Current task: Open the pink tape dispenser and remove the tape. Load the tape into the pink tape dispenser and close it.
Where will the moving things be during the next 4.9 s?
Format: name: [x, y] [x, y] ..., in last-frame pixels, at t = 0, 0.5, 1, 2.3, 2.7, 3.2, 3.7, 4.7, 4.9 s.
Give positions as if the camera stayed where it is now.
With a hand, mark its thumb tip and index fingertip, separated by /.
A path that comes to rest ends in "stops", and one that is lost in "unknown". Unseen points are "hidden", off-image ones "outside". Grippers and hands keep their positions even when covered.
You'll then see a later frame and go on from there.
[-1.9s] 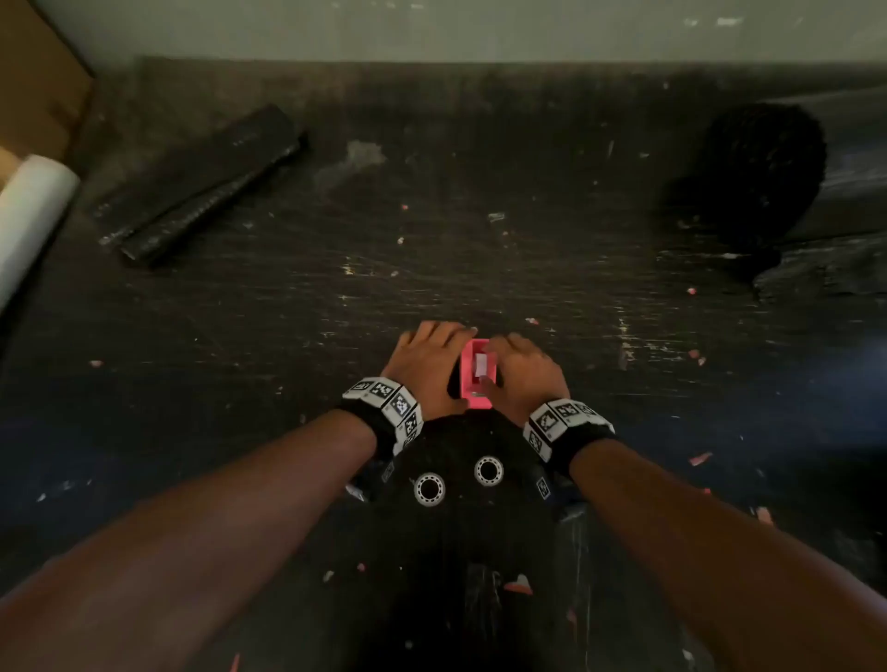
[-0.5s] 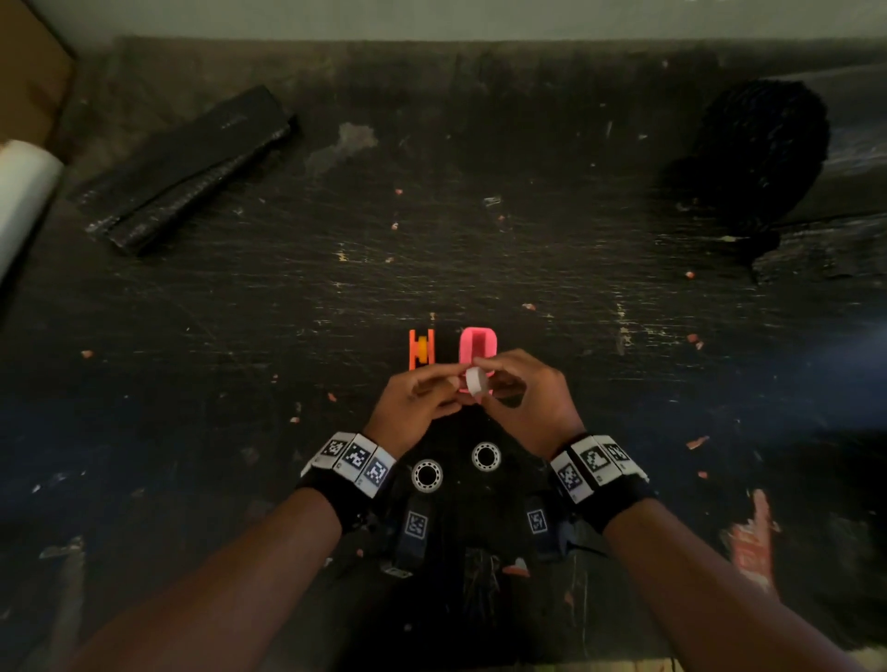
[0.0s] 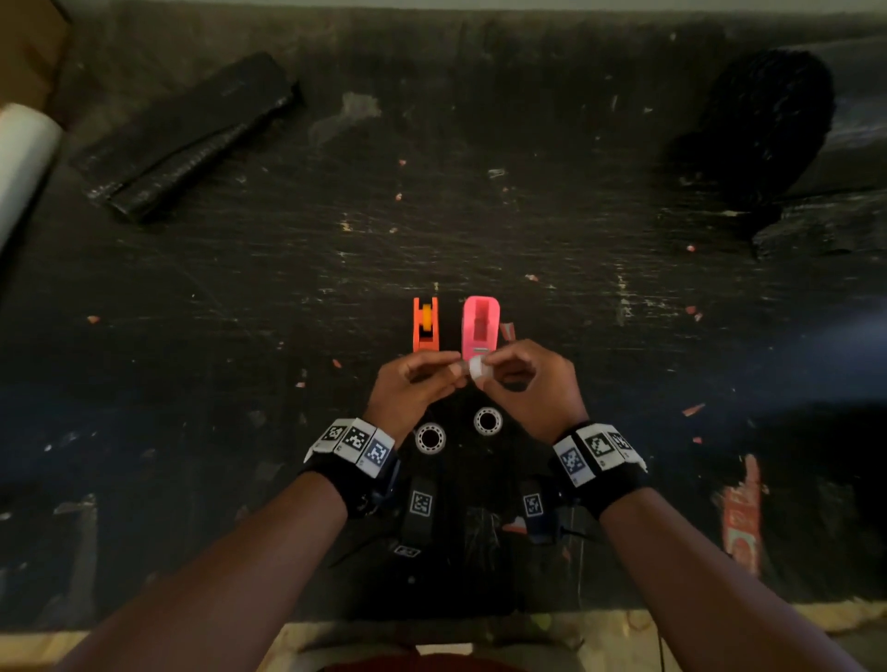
white tape roll: [477, 367] [535, 413] hidden hidden hidden hidden hidden hidden hidden
clear tape roll with patterned core: [488, 421] [488, 421] [480, 416] [467, 424] [468, 423] [503, 366] [485, 316] stops
small clear tape spindle: [463, 369] [438, 406] [444, 423] [465, 423] [468, 421] [503, 366] hidden hidden hidden
left hand: [457, 371]/[459, 357] [435, 417]/[439, 395] [439, 433]/[442, 409] [460, 437]/[455, 411] [465, 440]/[457, 410] [469, 373]/[467, 315] [484, 362]/[479, 293] [483, 361]/[475, 298] [482, 362]/[474, 299]
right hand: [480, 383]/[486, 364] [525, 430]/[519, 385] [483, 437]/[481, 398] [479, 450]/[473, 406] [476, 429]/[474, 407] [501, 363]/[516, 363] [484, 311]/[493, 310] [468, 322]/[482, 310] [478, 337]/[484, 310]

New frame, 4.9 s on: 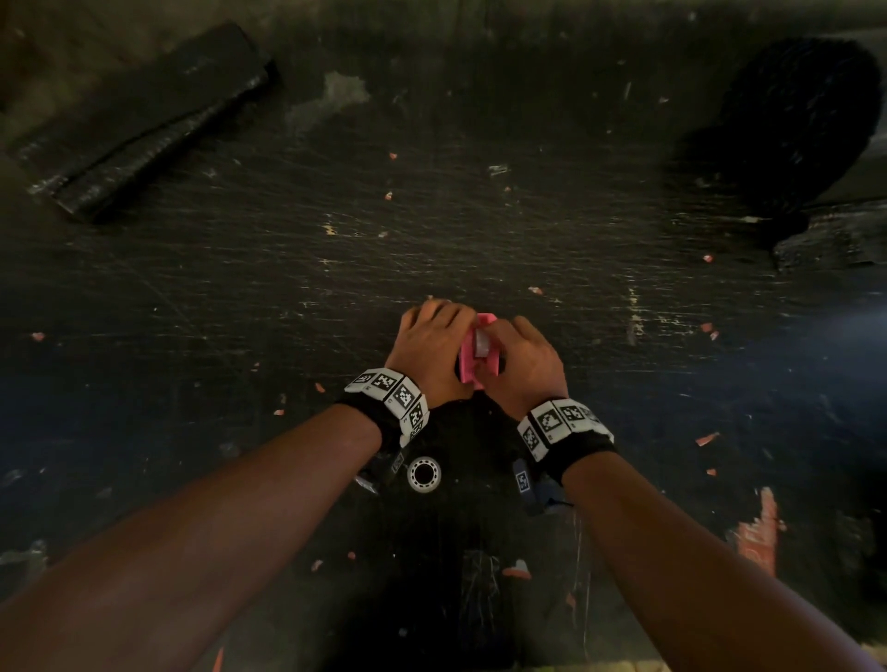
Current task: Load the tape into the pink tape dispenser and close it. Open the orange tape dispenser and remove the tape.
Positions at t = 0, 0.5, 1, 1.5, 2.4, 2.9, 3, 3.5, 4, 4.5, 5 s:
yellow tape roll: [420, 342] [420, 342] [420, 342] [420, 342] [420, 342] [431, 345] [433, 352] [453, 375] [446, 395] [427, 418] [359, 504]
orange dispenser half with cutter: [429, 356] [429, 356] [429, 356] [429, 356] [429, 356] [439, 364] [443, 371] [457, 401] [451, 422] [435, 452] [473, 467]
orange dispenser side cover: hidden hidden hidden hidden [410, 353] [418, 363] [419, 371] [365, 396] [328, 421] [325, 432] [325, 432]
left hand: [482, 390]/[473, 319] [484, 389]/[473, 318] [483, 390]/[478, 324] [479, 390]/[478, 323] [419, 407]/[420, 312] [424, 410]/[428, 316] [427, 417]/[428, 322] [378, 443]/[369, 347] [356, 466]/[332, 365] [424, 450]/[420, 409] [372, 528]/[363, 485]
right hand: [478, 362]/[484, 331] [488, 348]/[487, 345] [492, 382]/[486, 380] [486, 406]/[491, 410] [486, 385]/[487, 373] [448, 381]/[456, 316] [444, 389]/[446, 318] [459, 418]/[460, 350] [450, 438]/[451, 365] [439, 470]/[431, 396] [477, 486]/[474, 414]

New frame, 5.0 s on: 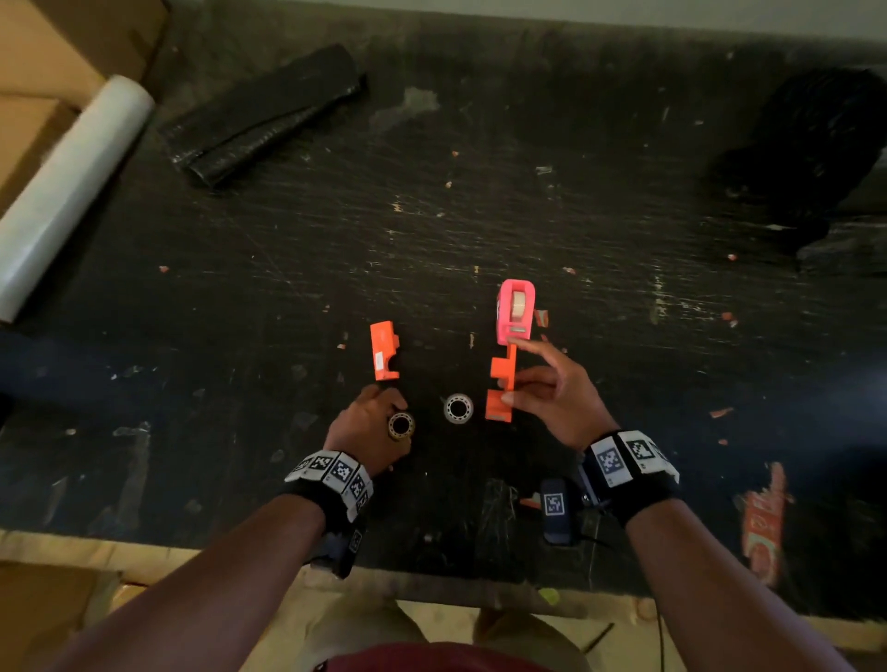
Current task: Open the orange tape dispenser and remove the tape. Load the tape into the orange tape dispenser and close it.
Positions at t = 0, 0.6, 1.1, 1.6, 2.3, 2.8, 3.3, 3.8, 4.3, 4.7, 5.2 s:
clear tape roll with patterned core: [457, 409] [468, 404] [473, 391] [484, 375] [468, 371] [466, 360] [474, 348] [476, 348] [480, 353] [477, 351] [465, 318]
orange dispenser half with cutter: [504, 382] [534, 384] [540, 398] [515, 391] [477, 389] [471, 376] [478, 364] [480, 366] [484, 372] [479, 368] [466, 331]
orange dispenser side cover: [384, 351] [384, 351] [384, 351] [384, 351] [384, 351] [384, 351] [384, 349] [451, 359] [463, 366] [461, 362] [453, 326]
left hand: [411, 444]/[406, 410] [489, 406]/[447, 403] [490, 405]/[474, 377] [478, 401]/[484, 358] [460, 392]/[462, 351] [415, 358]/[428, 321] [391, 364]/[388, 318] [452, 382]/[459, 318] [462, 388]/[472, 323] [460, 384]/[472, 320] [452, 344]/[462, 292]
right hand: [506, 402]/[509, 343] [534, 404]/[540, 342] [541, 415]/[546, 356] [516, 410]/[522, 347] [477, 409]/[481, 343] [471, 392]/[475, 330] [480, 381]/[487, 321] [480, 383]/[487, 320] [482, 393]/[490, 326] [479, 386]/[485, 323] [466, 340]/[476, 294]

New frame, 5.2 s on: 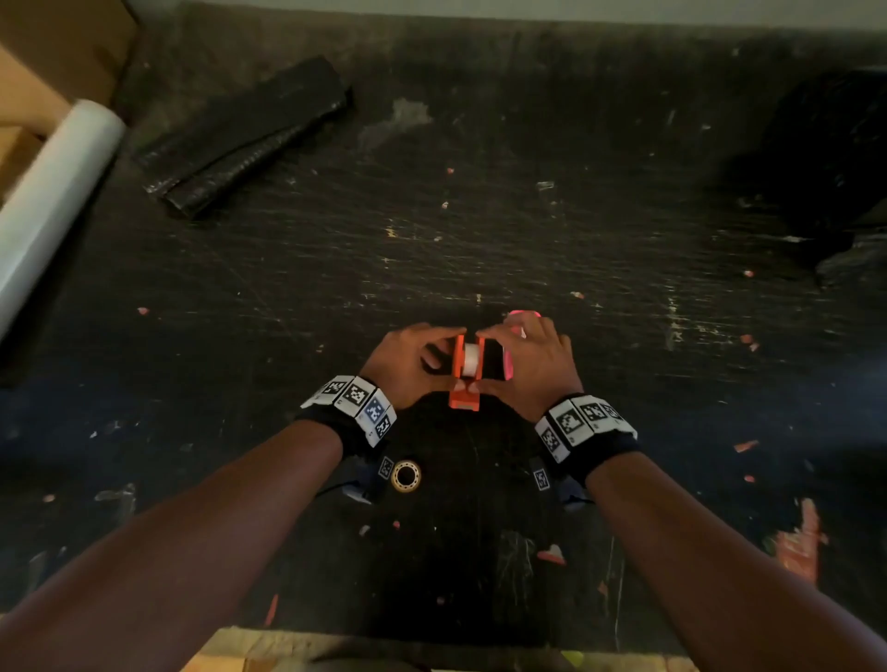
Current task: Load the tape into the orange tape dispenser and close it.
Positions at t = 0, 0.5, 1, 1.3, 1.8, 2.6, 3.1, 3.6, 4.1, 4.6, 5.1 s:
clear tape roll with patterned core: [470, 360] [473, 331] stops
orange dispenser half with cutter: [473, 376] [476, 342] stops
orange dispenser side cover: [457, 370] [460, 337] stops
left hand: [457, 390]/[465, 332] [464, 354]/[466, 307] [457, 382]/[472, 305] [458, 378]/[471, 310] [457, 377]/[481, 305] stops
right hand: [473, 386]/[481, 334] [476, 350]/[484, 307] [482, 329]/[481, 315] [479, 319]/[477, 318] [478, 352]/[476, 349] [485, 360]/[480, 324] [481, 344]/[480, 323] [481, 347]/[479, 340] [478, 346]/[478, 338] [477, 377]/[475, 375] [477, 385]/[479, 394]

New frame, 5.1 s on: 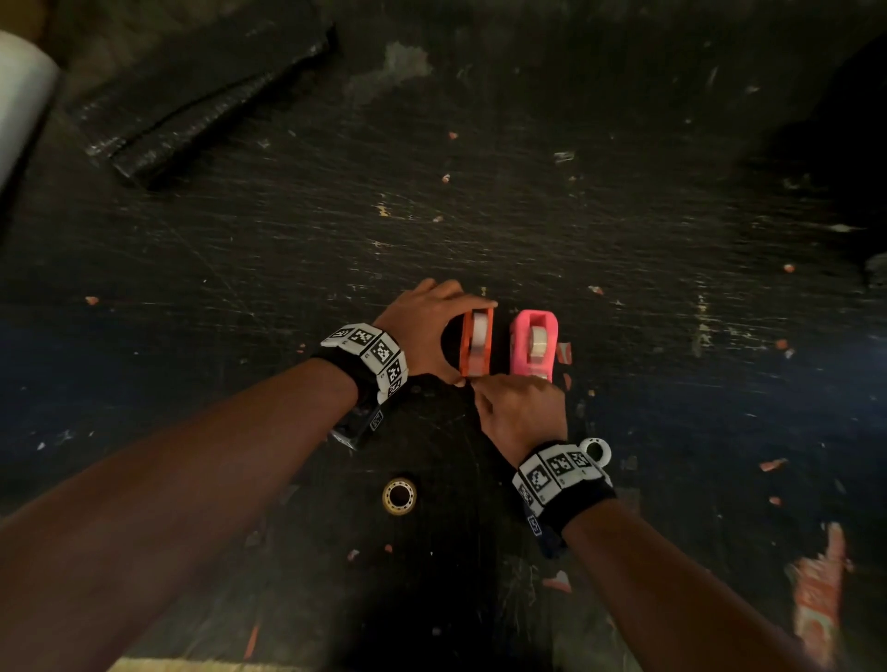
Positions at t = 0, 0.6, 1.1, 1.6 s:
white tape roll: [595, 452] [595, 452] [596, 455] [470, 449]
yellow tape roll: [399, 496] [399, 496] [399, 496] [376, 436]
left hand: [457, 385]/[486, 302] [460, 388]/[489, 299] [432, 495]/[429, 428] [387, 461]/[385, 420]
right hand: [480, 395]/[483, 407] [474, 381]/[488, 366] [579, 471]/[598, 432] [470, 468]/[462, 426]

